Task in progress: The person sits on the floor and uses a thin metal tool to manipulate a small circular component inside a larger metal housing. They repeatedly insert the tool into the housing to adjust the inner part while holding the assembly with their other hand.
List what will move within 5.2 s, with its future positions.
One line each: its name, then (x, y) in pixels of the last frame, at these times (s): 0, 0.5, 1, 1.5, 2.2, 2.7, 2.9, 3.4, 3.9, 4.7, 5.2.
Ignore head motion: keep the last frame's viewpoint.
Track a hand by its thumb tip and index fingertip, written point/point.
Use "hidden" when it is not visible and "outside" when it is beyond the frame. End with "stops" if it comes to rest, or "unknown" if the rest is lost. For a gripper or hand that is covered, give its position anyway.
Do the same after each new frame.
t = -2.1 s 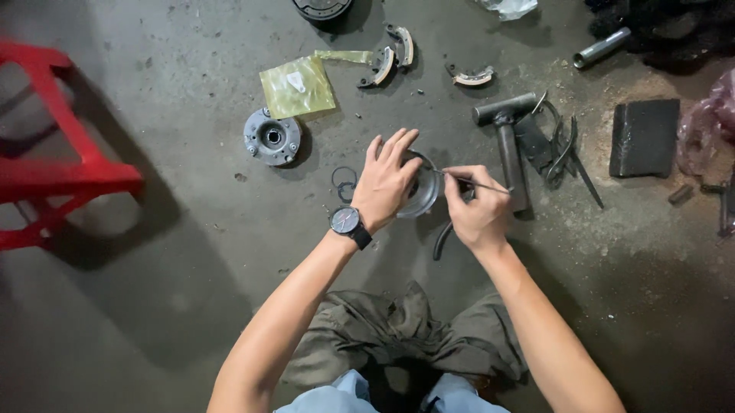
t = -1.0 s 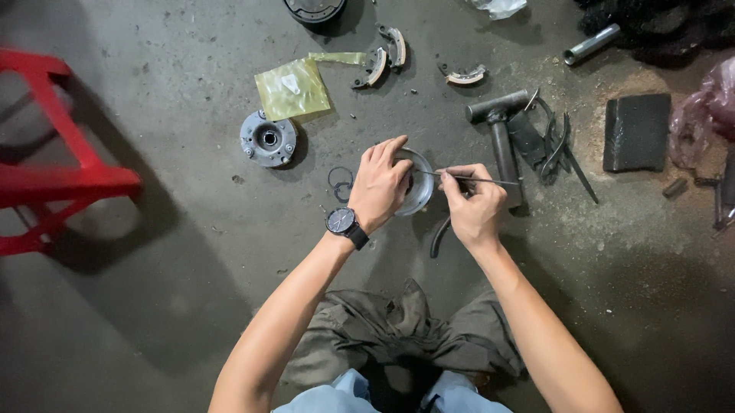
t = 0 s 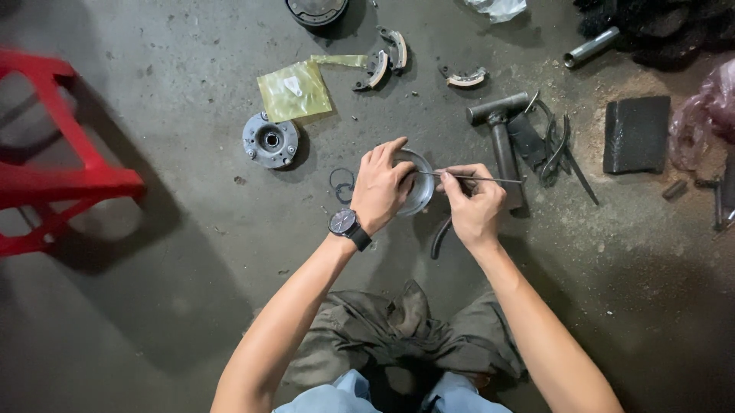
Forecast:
round silver metal housing: (403, 184) (393, 186) (393, 186) (393, 186) (393, 186) (393, 186) (393, 186) (398, 186) (398, 188) (400, 193) (399, 199)
thin metal rod tool: (467, 177) (490, 175) (460, 178) (448, 175) (439, 175) (457, 189) (458, 189) (454, 188) (451, 187) (454, 179) (452, 175)
left hand: (410, 180)/(413, 165) (365, 159)/(365, 150) (355, 181)/(361, 173) (366, 176)/(368, 168) (369, 177)/(368, 167) (385, 181)/(384, 173) (386, 181)/(386, 172) (392, 186)/(392, 173) (395, 187)/(393, 175) (396, 185)/(393, 170) (396, 189)/(396, 176)
right hand: (448, 173)/(449, 172) (468, 168)/(470, 167) (440, 178)/(441, 176) (427, 174)/(428, 168) (417, 178)/(419, 170) (435, 185)/(437, 178) (437, 186)/(440, 179) (432, 184)/(435, 179) stops

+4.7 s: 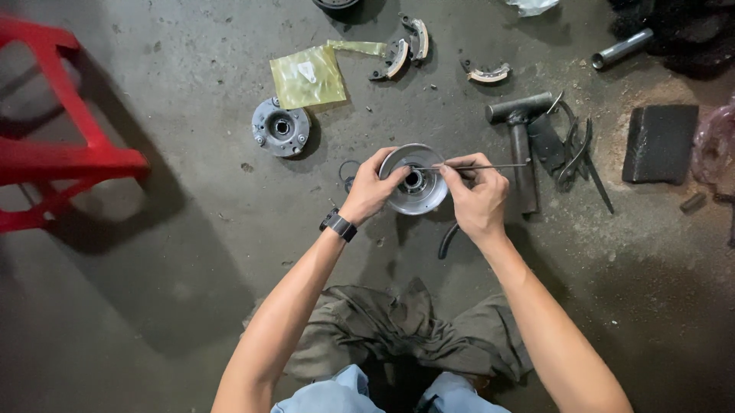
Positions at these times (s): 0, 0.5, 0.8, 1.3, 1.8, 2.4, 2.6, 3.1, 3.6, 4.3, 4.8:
round silver metal housing: (413, 179) (412, 184) (413, 183) (412, 178) (398, 174) (398, 174) (398, 174) (398, 174) (424, 196) (404, 224) (404, 224)
thin metal rod tool: (471, 166) (468, 162) (480, 165) (478, 170) (526, 184) (442, 273) (441, 257) (474, 203) (472, 208) (473, 208) (510, 201)
left hand: (408, 170)/(405, 154) (407, 173)/(407, 159) (408, 169)/(406, 160) (405, 162)/(406, 156) (346, 169)/(355, 162) (334, 201)/(337, 196) (377, 262)/(377, 247) (392, 247)/(388, 237) (355, 217)/(359, 210) (384, 211)/(382, 203) (390, 210)/(388, 201)
right hand: (445, 165)/(448, 164) (446, 165)/(449, 162) (459, 164)/(462, 161) (459, 168)/(461, 165) (504, 190)/(494, 180) (437, 280)/(439, 269) (433, 270)/(431, 260) (450, 203)/(455, 197) (445, 203)/(445, 208) (482, 214)/(472, 211) (516, 192)/(482, 193)

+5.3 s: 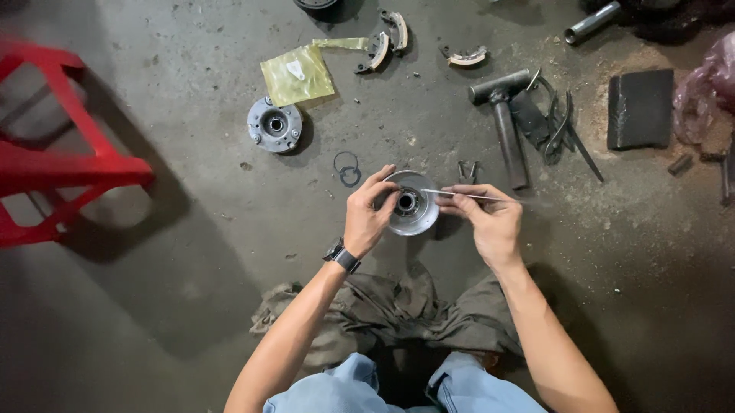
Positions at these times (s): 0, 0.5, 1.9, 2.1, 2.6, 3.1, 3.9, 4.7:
left hand: (397, 195)/(396, 187) (400, 201)/(399, 190) (402, 198)/(389, 180) (401, 200)/(401, 192) (404, 203)/(402, 196) (405, 205)/(404, 183) (409, 205)/(407, 193) (407, 212)/(407, 194)
right hand: (459, 195)/(454, 189) (447, 204)/(445, 199) (442, 201)/(439, 195) (442, 202)/(439, 196) (441, 201)/(439, 198) (436, 201)/(436, 198) (449, 198)/(452, 196) (441, 197)/(443, 196)

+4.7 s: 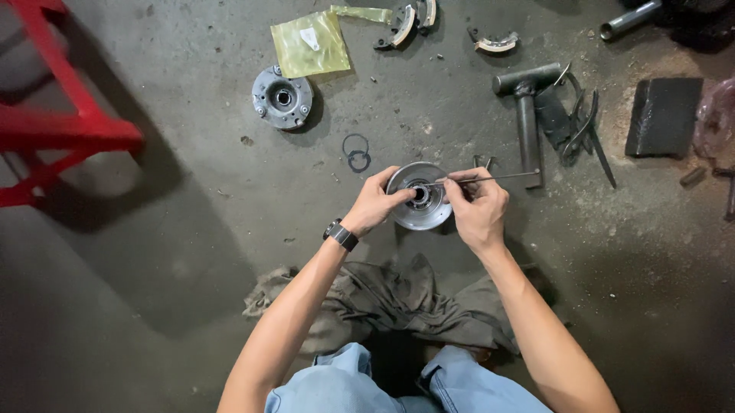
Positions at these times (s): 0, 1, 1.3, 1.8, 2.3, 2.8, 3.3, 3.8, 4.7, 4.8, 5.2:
thin metal rod tool: (479, 179) (488, 178) (489, 177) (488, 176) (507, 174) (509, 176) (519, 181) (512, 182) (475, 189) stops
left hand: (413, 194)/(413, 176) (410, 179)/(409, 154) (407, 177)/(406, 154) (396, 183)/(398, 172) (310, 170)/(308, 165) (332, 180)/(330, 175) (390, 172)/(395, 159) (407, 180)/(408, 169) stops
right hand: (451, 180)/(452, 178) (460, 176)/(461, 173) (463, 174)/(463, 171) (461, 174)/(461, 169) (475, 170)/(478, 166) (475, 172)/(477, 169) (486, 175)/(488, 171) (480, 177)/(481, 174) (449, 184)/(449, 179) stops

